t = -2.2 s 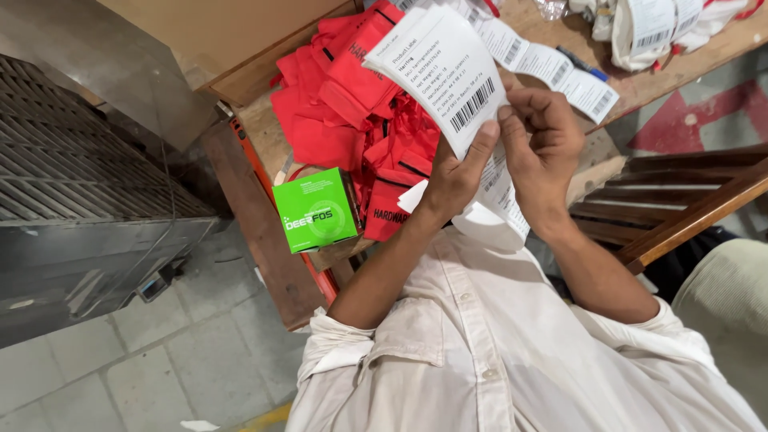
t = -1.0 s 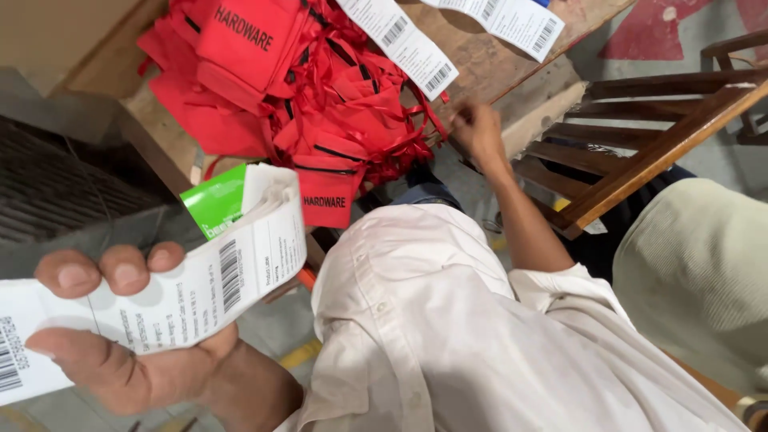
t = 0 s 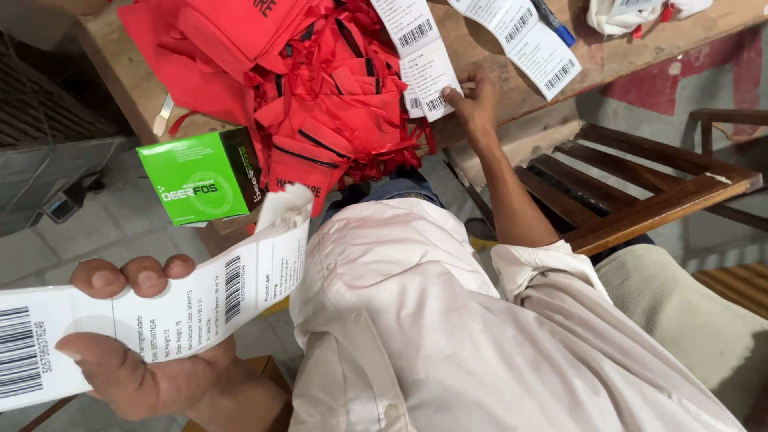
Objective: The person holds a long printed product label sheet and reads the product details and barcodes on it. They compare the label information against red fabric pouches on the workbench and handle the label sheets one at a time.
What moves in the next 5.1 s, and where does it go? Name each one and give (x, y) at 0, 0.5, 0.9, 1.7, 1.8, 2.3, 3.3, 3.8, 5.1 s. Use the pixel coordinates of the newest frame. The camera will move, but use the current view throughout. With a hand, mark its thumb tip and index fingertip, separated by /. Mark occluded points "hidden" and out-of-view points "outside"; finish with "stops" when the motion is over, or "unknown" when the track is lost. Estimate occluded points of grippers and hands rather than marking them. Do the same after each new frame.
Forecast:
bundle of white barcode label strips: (150, 322) (140, 307) (127, 301) (218, 165) (199, 180) (138, 211) (196, 216) (142, 184) (114, 184)
white barcode label strip: (523, 34) (523, 34) (516, 12) (279, 136) (268, 147) (250, 167) (264, 149) hidden hidden
layered white barcode label strips: (416, 36) (420, 30) (395, 23) stops
left hand: (69, 421)/(120, 357) outside/(113, 379) (68, 338)/(122, 290) (215, 189)/(250, 142) (223, 195)/(234, 145) (175, 204)/(159, 160) (250, 237)/(246, 194) (250, 199)/(237, 172) (113, 229)/(117, 152)
right hand: (446, 89)/(458, 79) (470, 60)/(478, 54) (493, 25)/outside (319, 212)/(257, 189) (325, 240)/(255, 221) (338, 298)/(265, 277) (160, 178)/(187, 175) (166, 280)/(72, 143) (249, 251)/(229, 185)

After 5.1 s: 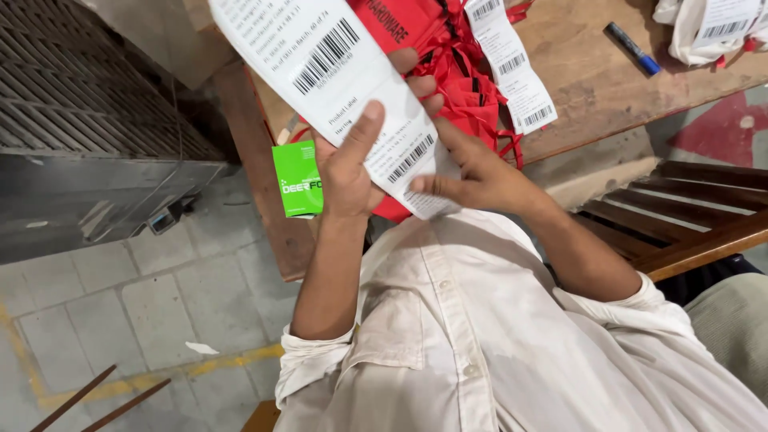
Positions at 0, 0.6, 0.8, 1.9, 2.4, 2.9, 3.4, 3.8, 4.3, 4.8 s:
bundle of white barcode label strips: (354, 96) (350, 151) (361, 153) (360, 161) (361, 145) (361, 142) (351, 141) (362, 129) (385, 128) (394, 136)
layered white barcode label strips: (506, 54) (543, 53) (529, 55) (532, 56) (531, 58) (528, 59) (518, 45) (533, 26) (478, 36) (411, 132)
left hand: (379, 107)/(387, 58) (338, 135)/(346, 109) (344, 146)/(353, 127) (339, 153)/(344, 135) (348, 139)/(346, 120) (349, 135)/(349, 117) (344, 137)/(344, 115) (357, 126)/(374, 102) (349, 122)/(394, 89) (371, 97)/(427, 82)
right hand: (415, 182)/(406, 128) (525, 126)/(539, 110) (523, 123)/(572, 90) (575, 72)/(582, 54) (567, 99)/(565, 84) (564, 108)/(569, 88) (532, 98)/(536, 78) (579, 41)/(572, 33) (523, 26)/(506, 19) (485, 250)/(450, 218)

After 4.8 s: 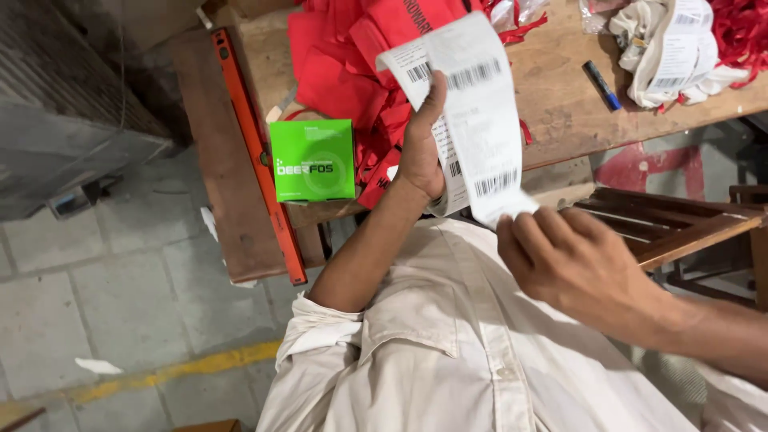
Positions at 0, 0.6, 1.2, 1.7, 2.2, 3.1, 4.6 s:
bundle of white barcode label strips: (438, 126) (489, 131) (488, 143) (500, 124) (502, 100) (575, 64) (563, 92)
layered white barcode label strips: (482, 120) (496, 169) (532, 75) (563, 118) (524, 117) (577, 58) (593, 78)
left hand: (425, 80)/(477, 72) (519, 157)/(519, 109) (497, 123)/(518, 113) (475, 77)/(538, 76) (523, 76)/(540, 38) (560, 140)/(573, 112) (580, 134)/(581, 100)
right hand: (541, 250)/(507, 214) (530, 290)/(505, 255) (763, 85)/(765, 80) (606, 223)/(603, 199) (563, 258)/(540, 221) (556, 93)/outside (626, 72)/(632, 59)

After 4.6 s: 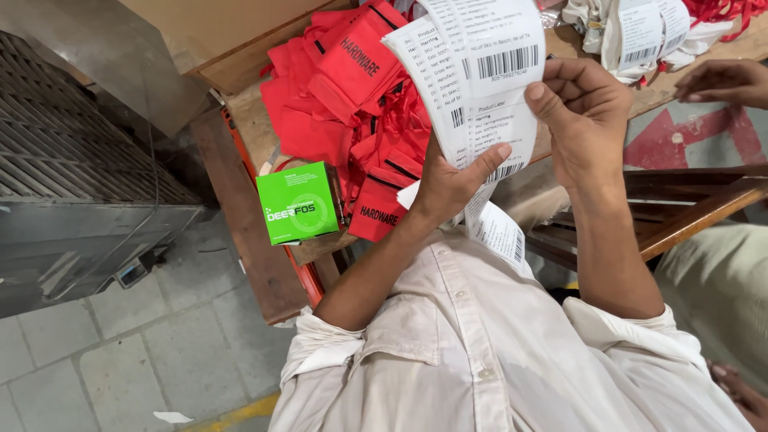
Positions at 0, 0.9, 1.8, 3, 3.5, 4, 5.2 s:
bundle of white barcode label strips: (480, 114) (489, 122) (452, 121) (376, 202) (416, 170) (402, 180) (439, 158)
layered white barcode label strips: (504, 96) (522, 104) hidden hidden hidden hidden hidden
long folded barcode label strip: (672, 22) (672, 22) (672, 22) (672, 22) (672, 22) (684, 45) hidden
white barcode label strip: (640, 30) (640, 30) (640, 30) (639, 41) (626, 27) (609, 46) (609, 46)
left hand: (506, 149)/(502, 116) (491, 146)/(494, 109) (473, 148)/(479, 131) (367, 185)/(372, 174) (416, 154)/(414, 149) (398, 167)/(398, 153) (444, 151)/(436, 119)
right hand: (530, 85)/(535, 71) (546, 83)/(546, 78) (496, 111)/(486, 81) (599, 96)/(646, 79) (608, 89)/(613, 92) (649, 81)/(683, 69) unknown

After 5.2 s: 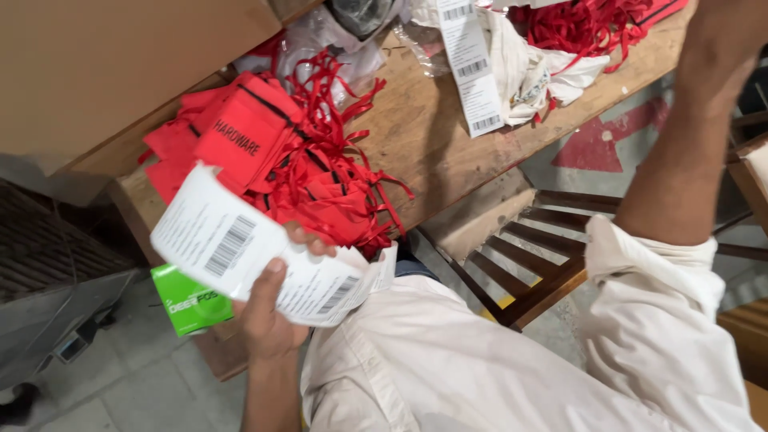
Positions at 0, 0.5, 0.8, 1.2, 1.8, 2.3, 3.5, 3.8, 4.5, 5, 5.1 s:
bundle of white barcode label strips: (278, 270) (280, 277) (241, 299) (250, 295) (263, 283) (275, 276) (292, 270) (299, 272) (289, 269) (277, 268) (275, 266)
long folded barcode label strip: hidden hidden hidden (418, 128) (425, 160) (407, 161) (432, 155) (431, 156) (418, 159) (423, 147) (424, 145)
left hand: (279, 264)/(274, 226) (287, 274)/(299, 239) (249, 296)/(245, 249) (250, 289)/(241, 247) (265, 277)/(263, 247) (275, 272)/(267, 236) (295, 267)/(283, 228) (299, 267)/(288, 228) (291, 268)/(287, 230) (283, 266)/(286, 232) (282, 264)/(290, 234)

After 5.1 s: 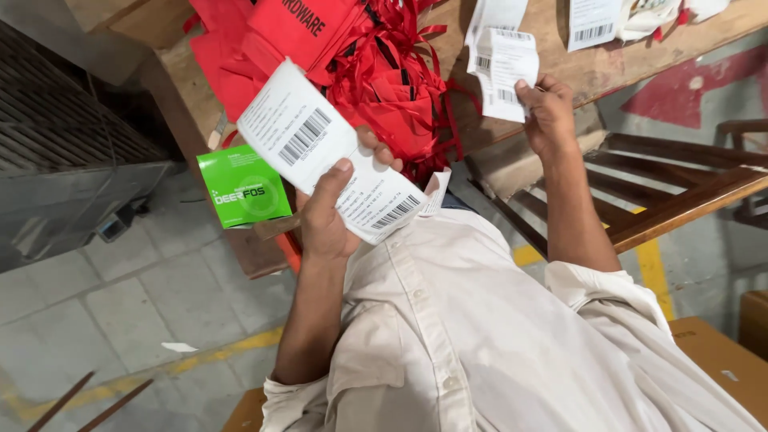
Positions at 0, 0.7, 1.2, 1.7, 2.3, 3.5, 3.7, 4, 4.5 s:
bundle of white barcode label strips: (338, 168) (366, 171) (387, 142) (391, 106) (390, 118) (409, 146) (405, 133) (417, 135) (421, 142)
long folded barcode label strip: (504, 60) (481, 11) (424, 74) (486, 113) (498, 129) (473, 148) (458, 127) (474, 99) (491, 70)
left hand: (348, 166)/(357, 134) (372, 165)/(397, 147) (351, 119)/(423, 91) (437, 121)/(434, 81) (421, 112)/(412, 71) (453, 172)/(460, 128) (448, 158)/(457, 124) (455, 163)/(463, 129) (461, 171)/(469, 134)
right hand: (518, 81)/(518, 74) (514, 6)/outside (510, 141)/(487, 83) (529, 248)/(535, 206) (526, 229)/(526, 219) (489, 96)/(499, 48) (456, 89)/(478, 34) (507, 21)/outside (521, 7)/outside

